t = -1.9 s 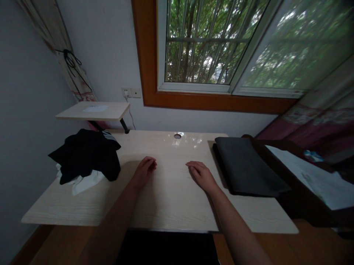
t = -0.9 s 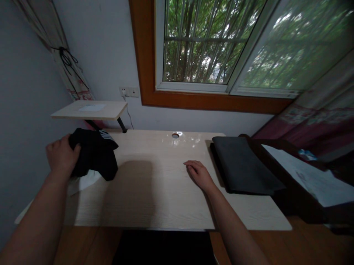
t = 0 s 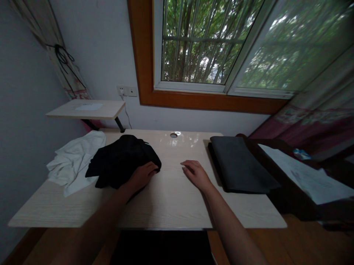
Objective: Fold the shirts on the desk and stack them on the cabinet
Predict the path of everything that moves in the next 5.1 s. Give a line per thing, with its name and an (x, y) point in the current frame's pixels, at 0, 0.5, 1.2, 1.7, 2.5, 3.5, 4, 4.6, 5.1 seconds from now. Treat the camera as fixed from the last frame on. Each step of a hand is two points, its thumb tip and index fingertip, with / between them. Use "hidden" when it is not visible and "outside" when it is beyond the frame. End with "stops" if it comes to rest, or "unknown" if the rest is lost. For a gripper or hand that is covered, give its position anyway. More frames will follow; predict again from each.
black Nike T-shirt: (123, 160) (157, 165) (178, 158) (174, 157) (164, 158) stops
left hand: (155, 172)/(159, 170) (187, 189)/(193, 186) (151, 167)/(154, 159) (155, 168)/(160, 164) (156, 167)/(159, 162) (157, 172)/(160, 164) (157, 171)/(160, 165) (157, 172)/(160, 166) (158, 172)/(160, 163)
right hand: (185, 169)/(181, 164) (182, 177)/(181, 173) (215, 161)/(213, 153) unknown

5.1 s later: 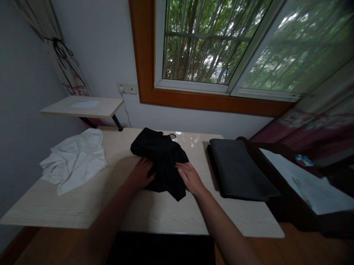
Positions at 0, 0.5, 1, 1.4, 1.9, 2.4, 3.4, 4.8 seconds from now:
black Nike T-shirt: (163, 160) (161, 161) (161, 169) (165, 168) (170, 170) (154, 177) (157, 178) (156, 180)
left hand: (154, 173)/(157, 164) (154, 174)/(156, 162) (155, 181)/(156, 166) (154, 180)/(159, 165) (137, 167)/(140, 163) (123, 158)/(130, 149) (126, 156)/(128, 152) (123, 154)/(122, 155)
right hand: (179, 170)/(173, 167) (171, 175)/(167, 172) (176, 161)/(170, 149) (186, 155)/(181, 150) (198, 168)/(196, 164) (176, 170)/(173, 169) (194, 156)/(194, 155) (190, 164)/(186, 153)

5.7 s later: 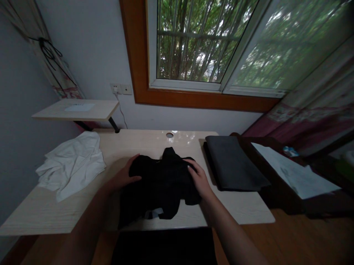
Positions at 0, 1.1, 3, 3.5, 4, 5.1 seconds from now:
black Nike T-shirt: (159, 184) (158, 165) (161, 163) (160, 167) (158, 174) (158, 183)
left hand: (141, 177)/(138, 155) (133, 157)/(133, 151) (145, 186)/(150, 181) (134, 176)/(139, 166) (123, 177)/(129, 177) (129, 186)/(124, 193)
right hand: (187, 167)/(183, 161) (185, 148)/(187, 140) unknown

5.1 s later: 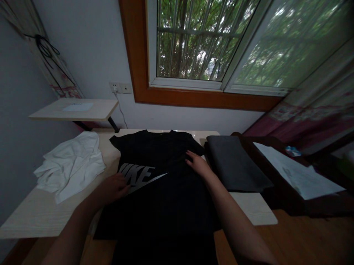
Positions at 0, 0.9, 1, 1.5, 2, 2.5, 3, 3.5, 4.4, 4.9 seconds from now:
black Nike T-shirt: (159, 184) (159, 186) (157, 191) (156, 194) (154, 197) (153, 197) (154, 195) (155, 193) (151, 191) (148, 187)
left hand: (130, 187)/(125, 194) (137, 177)/(135, 181) (134, 184)/(126, 194) (135, 176)/(137, 168) (136, 186)/(139, 173) (132, 188)/(132, 173) (136, 174)/(134, 164) (136, 154)/(134, 147) (135, 154)/(136, 146) (129, 150)/(130, 143)
right hand: (187, 161)/(184, 153) (182, 171)/(179, 169) (181, 178)/(178, 179) (180, 170)/(176, 167) (181, 175)/(184, 183) (167, 169)/(166, 161) (178, 163)/(178, 154) (182, 162)/(183, 154) (160, 155)/(160, 148) (184, 157)/(184, 150)

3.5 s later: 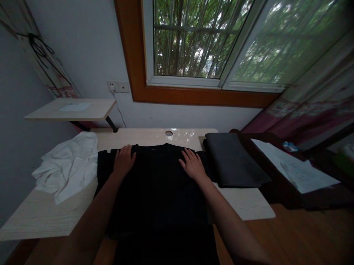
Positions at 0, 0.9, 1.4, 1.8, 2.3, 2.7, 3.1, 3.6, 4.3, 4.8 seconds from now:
black Nike T-shirt: (155, 191) (151, 189) (148, 186) (148, 186) (147, 189) (151, 192) stops
left hand: (135, 154)/(133, 146) (134, 153)/(135, 146) (128, 150)/(129, 143) (128, 151)/(129, 144) (127, 158)/(128, 152) (135, 160)/(137, 154) (114, 158)/(115, 150) unknown
right hand: (181, 160)/(182, 152) (159, 154)/(159, 147) (183, 155)/(183, 148) (190, 160)/(190, 152) (185, 158)/(184, 151) (159, 162)/(159, 153) (170, 159)/(169, 151) (170, 159)/(169, 151) (170, 159)/(169, 151) (172, 153)/(170, 147)

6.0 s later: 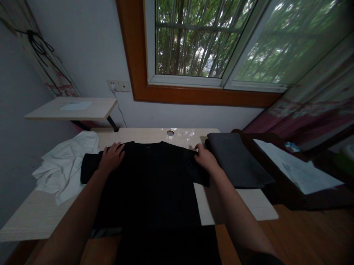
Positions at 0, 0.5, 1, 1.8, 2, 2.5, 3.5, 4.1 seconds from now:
left hand: (123, 153)/(124, 145) (123, 152)/(126, 146) (141, 153)/(143, 149) (132, 155)/(134, 146) (127, 154)/(129, 146) (125, 154)/(126, 145) (173, 174)/(177, 166) unknown
right hand: (196, 155)/(195, 149) (194, 153)/(194, 148) (157, 152)/(156, 149) (164, 152)/(163, 145) (167, 153)/(166, 145) (190, 152)/(188, 147) (200, 155)/(201, 150) (187, 155)/(181, 150)

